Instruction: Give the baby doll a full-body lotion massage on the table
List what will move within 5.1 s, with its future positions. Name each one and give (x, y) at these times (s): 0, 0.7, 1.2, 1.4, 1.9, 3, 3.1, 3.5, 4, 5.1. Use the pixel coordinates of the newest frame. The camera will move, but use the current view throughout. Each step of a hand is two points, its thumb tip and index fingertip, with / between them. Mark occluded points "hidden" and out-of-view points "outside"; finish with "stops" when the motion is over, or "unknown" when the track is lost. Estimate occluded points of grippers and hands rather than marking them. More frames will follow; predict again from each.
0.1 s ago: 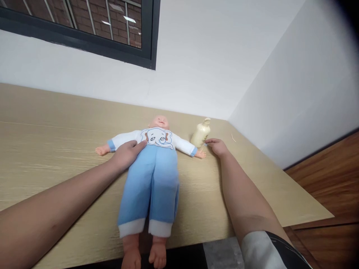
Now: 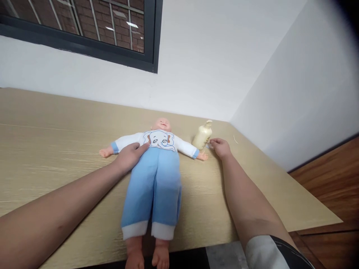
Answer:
left hand: (150, 144)/(142, 154) (147, 153)/(135, 159) (151, 156)/(157, 144) (155, 156)/(157, 150) (145, 140)/(143, 152) (155, 132)/(155, 128) (154, 133)/(154, 127) (156, 130)/(155, 128) (155, 133)/(155, 129) (154, 134)/(155, 127)
right hand: (212, 142)/(210, 143) (210, 116)/(208, 123) (168, 151)/(169, 155) (168, 153)/(170, 156) (174, 139)/(175, 143) (162, 132)/(164, 128) (163, 134)/(165, 128) (162, 132)/(165, 129) (164, 135)/(166, 129) (164, 136)/(165, 128)

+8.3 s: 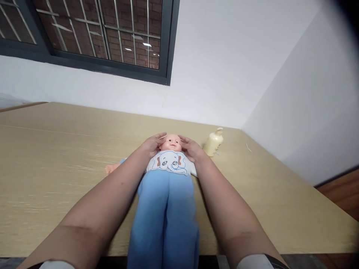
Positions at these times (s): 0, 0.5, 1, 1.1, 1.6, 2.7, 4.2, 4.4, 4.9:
left hand: (169, 139)/(167, 134) (173, 140)/(170, 138) (170, 139)/(171, 136) (170, 139)/(172, 137) (175, 140)/(173, 137) (168, 139)/(168, 134) (172, 149)/(169, 134) (172, 149)/(169, 134) (167, 139)/(167, 134)

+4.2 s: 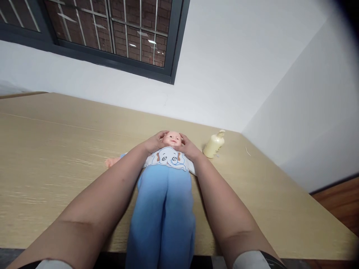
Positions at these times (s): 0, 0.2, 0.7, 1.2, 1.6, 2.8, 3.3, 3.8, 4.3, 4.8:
left hand: (174, 148)/(171, 133) (174, 149)/(170, 133) (169, 138)/(169, 133) (174, 147)/(169, 132) (169, 136)/(171, 134) (169, 135)/(170, 132) (174, 146)/(168, 131) unknown

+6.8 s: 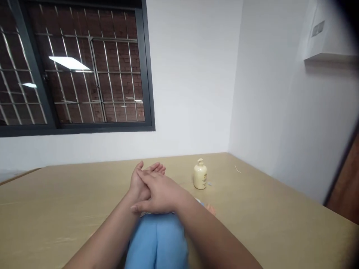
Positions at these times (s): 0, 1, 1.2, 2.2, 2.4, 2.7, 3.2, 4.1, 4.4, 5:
right hand: (130, 216)/(136, 170) (129, 200)/(130, 177) (122, 209)/(125, 179) (128, 206)/(133, 177) (130, 211)/(133, 181) (122, 220)/(129, 178) (126, 205)/(132, 176) (127, 202)/(135, 178) (114, 217)/(126, 183) (120, 213)/(132, 178)

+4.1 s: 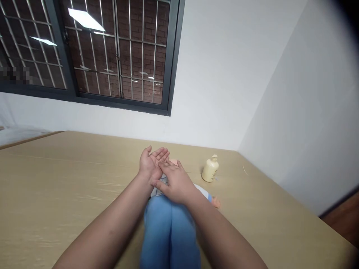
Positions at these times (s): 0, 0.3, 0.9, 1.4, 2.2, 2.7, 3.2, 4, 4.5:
left hand: (152, 147)/(163, 147) (149, 145)/(161, 145) (152, 145)/(163, 144) (155, 144)/(167, 145) (163, 169)/(165, 169) (162, 180)/(165, 177) (164, 182)/(167, 176) (175, 201)/(181, 184) (166, 183)/(170, 175)
right hand: (152, 183)/(157, 162) (145, 195)/(151, 166) (150, 193)/(156, 163) (150, 195)/(157, 160) (174, 195)/(167, 186) (163, 217)/(160, 190) (181, 185)/(178, 177) (181, 186)/(178, 177) (179, 192)/(176, 181)

